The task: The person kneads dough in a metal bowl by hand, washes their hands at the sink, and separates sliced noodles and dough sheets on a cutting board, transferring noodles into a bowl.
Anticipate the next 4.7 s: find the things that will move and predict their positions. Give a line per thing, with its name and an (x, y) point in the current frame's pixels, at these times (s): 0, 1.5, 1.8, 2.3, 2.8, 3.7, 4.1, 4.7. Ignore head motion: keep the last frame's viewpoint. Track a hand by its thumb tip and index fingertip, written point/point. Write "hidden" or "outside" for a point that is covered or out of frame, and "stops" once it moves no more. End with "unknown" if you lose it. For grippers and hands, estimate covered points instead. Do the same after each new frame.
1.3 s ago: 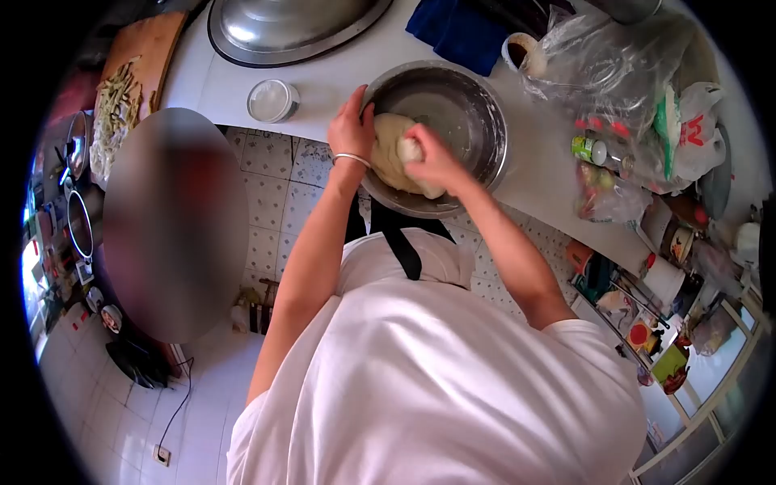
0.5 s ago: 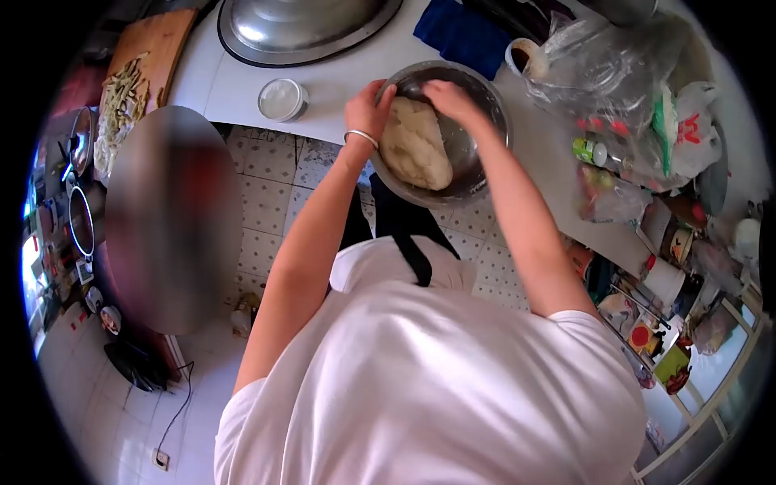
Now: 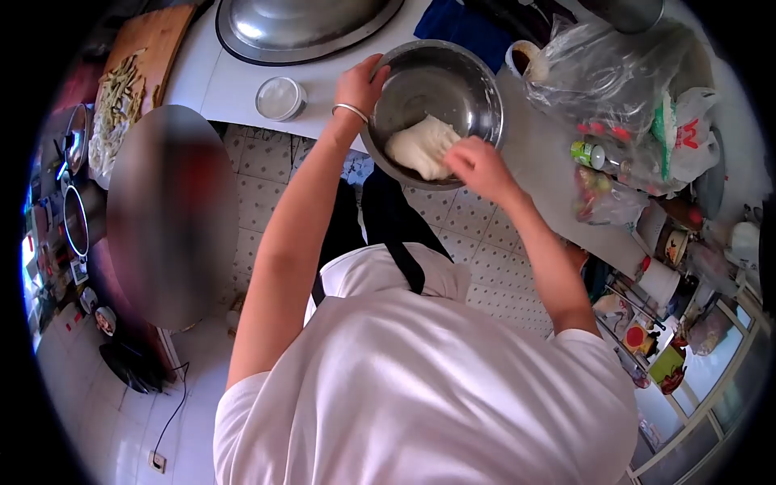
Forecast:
stainless steel mixing bowl: (432, 114) (432, 118) (418, 121) (415, 113) (406, 120) (409, 106) stops
lump of pale dough: (423, 147) (422, 131) (419, 149) (414, 122) (403, 143) (395, 122) (408, 138) (401, 118)
left hand: (388, 67)/(382, 55) (375, 86)/(363, 78) (369, 80)/(359, 71) (359, 99)/(344, 92) (348, 86)/(338, 79) (344, 89)/(334, 83) (354, 84)/(346, 75) (359, 78)/(349, 70)
right hand: (449, 162)/(452, 159) (375, 108)/(382, 100) (422, 160)/(424, 151) (372, 75)/(380, 79) (359, 152)/(365, 153) (370, 79)/(378, 85) (382, 162)/(392, 155) (358, 96)/(367, 89)

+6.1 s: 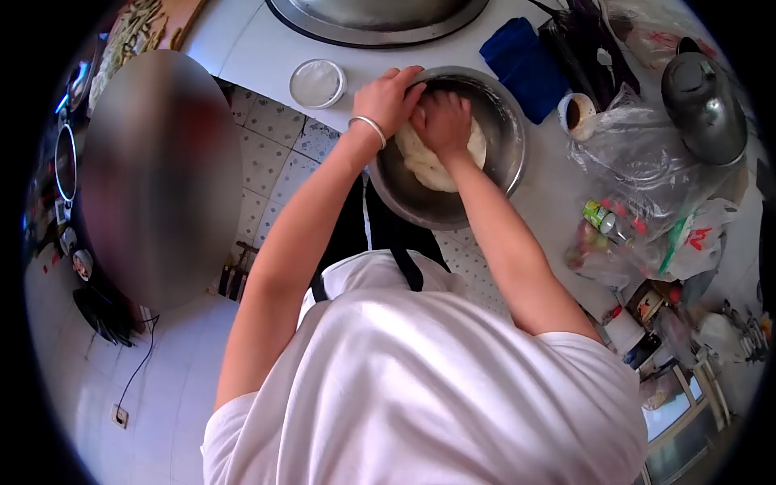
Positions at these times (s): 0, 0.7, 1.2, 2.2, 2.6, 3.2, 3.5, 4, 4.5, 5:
stainless steel mixing bowl: (447, 147) (441, 137) (449, 132) (452, 133) (453, 129) (448, 137) (450, 131) stops
lump of pale dough: (441, 152) (419, 178) (436, 142) (440, 149) (432, 127) (438, 178) (439, 138) (419, 156) (443, 161) (431, 121)
left hand: (421, 87)/(415, 70) (395, 77)/(388, 63) (409, 82)/(403, 69) (416, 80)/(409, 65) (387, 105)/(373, 95) (405, 79)/(399, 65) (411, 79)/(405, 65) (391, 87)/(381, 72) (410, 81)/(407, 63) (386, 106)/(373, 87)
right hand: (412, 111)/(420, 106) (420, 189)/(421, 174) (405, 90)/(413, 91) (407, 154)/(414, 135) (422, 73)/(430, 78) (443, 179)/(449, 171) (396, 117)/(406, 104) (413, 134)/(427, 131) (411, 167)/(413, 155) (422, 69)/(429, 74)

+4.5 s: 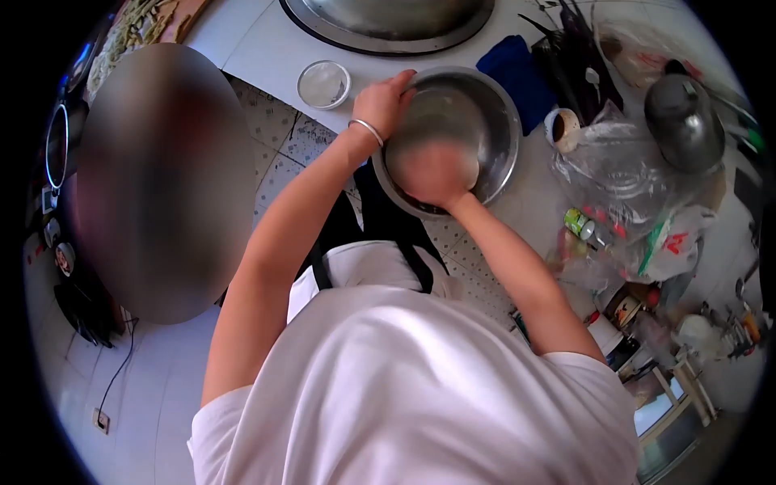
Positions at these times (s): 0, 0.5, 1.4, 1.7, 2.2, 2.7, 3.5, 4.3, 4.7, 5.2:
stainless steel mixing bowl: (446, 142) (449, 137) (450, 140) (450, 134) (446, 144) (452, 144) (449, 140) (450, 126) (449, 148) (459, 149)
lump of pale dough: (439, 167) (427, 128) (436, 149) (446, 137) (427, 178) (442, 154) (426, 186) (447, 130) (444, 170) (448, 157)
left hand: (414, 90)/(412, 72) (390, 112)/(379, 93) (421, 85)/(421, 69) (397, 109)/(382, 94) (403, 99)/(396, 85) (414, 97)/(406, 87) (401, 95)/(399, 75) (391, 96)/(376, 80) (417, 93)/(412, 73) (425, 95)/(428, 77)
right hand: (408, 171)/(411, 160) (423, 78)/(429, 84) (404, 128)/(415, 111) (413, 83)/(426, 84) (413, 166)/(417, 155) (395, 120)/(408, 102) (422, 185)/(425, 177) (433, 88)/(438, 89) (412, 143)/(413, 137) (413, 129)/(419, 118)

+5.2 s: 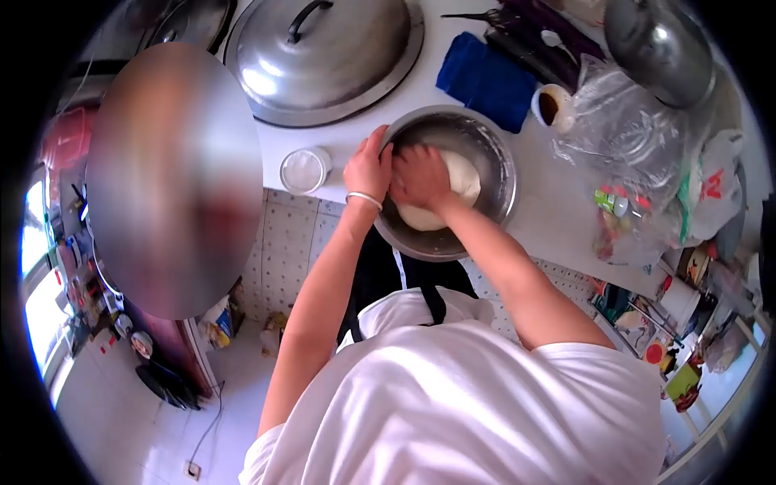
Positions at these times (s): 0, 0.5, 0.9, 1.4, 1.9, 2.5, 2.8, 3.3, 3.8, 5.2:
stainless steel mixing bowl: (441, 182) (432, 177) (437, 181) (436, 173) (435, 183) (428, 176) (428, 175) (426, 179) (426, 168) (421, 179)
lump of pale dough: (439, 190) (421, 215) (424, 230) (426, 177) (422, 215) (423, 179) (415, 194) (438, 219) (424, 170) (407, 197)
left hand: (388, 145)/(384, 126) (368, 160)/(355, 145) (379, 153)/(371, 137) (377, 172)/(359, 158) (372, 157)/(361, 142) (374, 157)/(364, 141) (361, 165)/(348, 152) (365, 150)/(356, 133) (368, 161)/(357, 145) (352, 175)/(337, 163)
right hand: (395, 177)/(398, 164) (415, 198)/(421, 198) (432, 241)/(429, 232) (393, 134)/(404, 129) (386, 200)/(396, 198) (383, 160)/(382, 146) (384, 179)/(397, 177) (435, 215)/(440, 214) (380, 148)/(384, 136) (386, 165)/(395, 171)

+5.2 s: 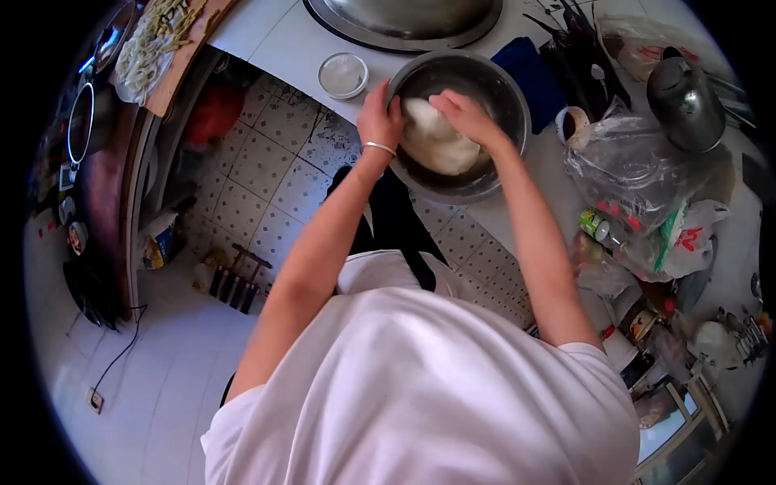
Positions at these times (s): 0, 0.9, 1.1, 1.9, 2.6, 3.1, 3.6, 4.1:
lump of pale dough: (438, 137) (445, 136) (442, 120) (457, 152) (443, 160) (453, 161) (448, 125) (447, 166)
left hand: (395, 96)/(385, 81) (419, 83)/(418, 65) (397, 106)/(387, 85) (419, 86)/(425, 66) (415, 94)/(417, 73) (428, 88)/(435, 72) (407, 96)/(399, 76) (410, 86)/(410, 66)
right hand: (435, 99)/(434, 112) (417, 92)/(424, 81) (427, 74)/(435, 76) (418, 134)/(424, 126) (423, 110)/(430, 117) (458, 155)/(460, 137) (448, 85)/(454, 86) (448, 171)/(451, 160)

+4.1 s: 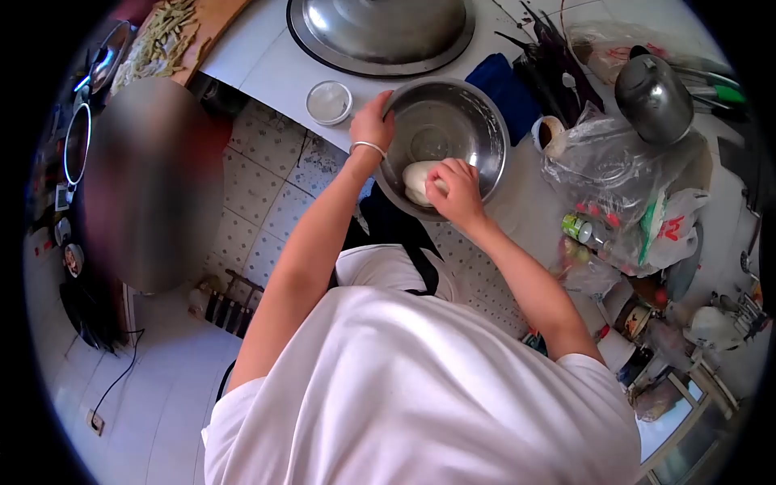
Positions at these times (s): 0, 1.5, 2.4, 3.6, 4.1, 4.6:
lump of pale dough: (429, 183) (440, 152) (435, 157) (435, 150) stops
translucent round plastic lid: hidden hidden (518, 228) (518, 228) (534, 178) (315, 111)
left hand: (391, 110)/(390, 90) (405, 101)/(405, 84) (390, 118)/(382, 102) (429, 176)/(431, 168) (333, 136)/(300, 123) (342, 126)/(302, 94)
right hand: (430, 188)/(432, 177) (408, 120)/(414, 109) (461, 91)/(469, 78) (513, 184)/(530, 170) (503, 181)/(540, 151) (336, 120)/(303, 94)

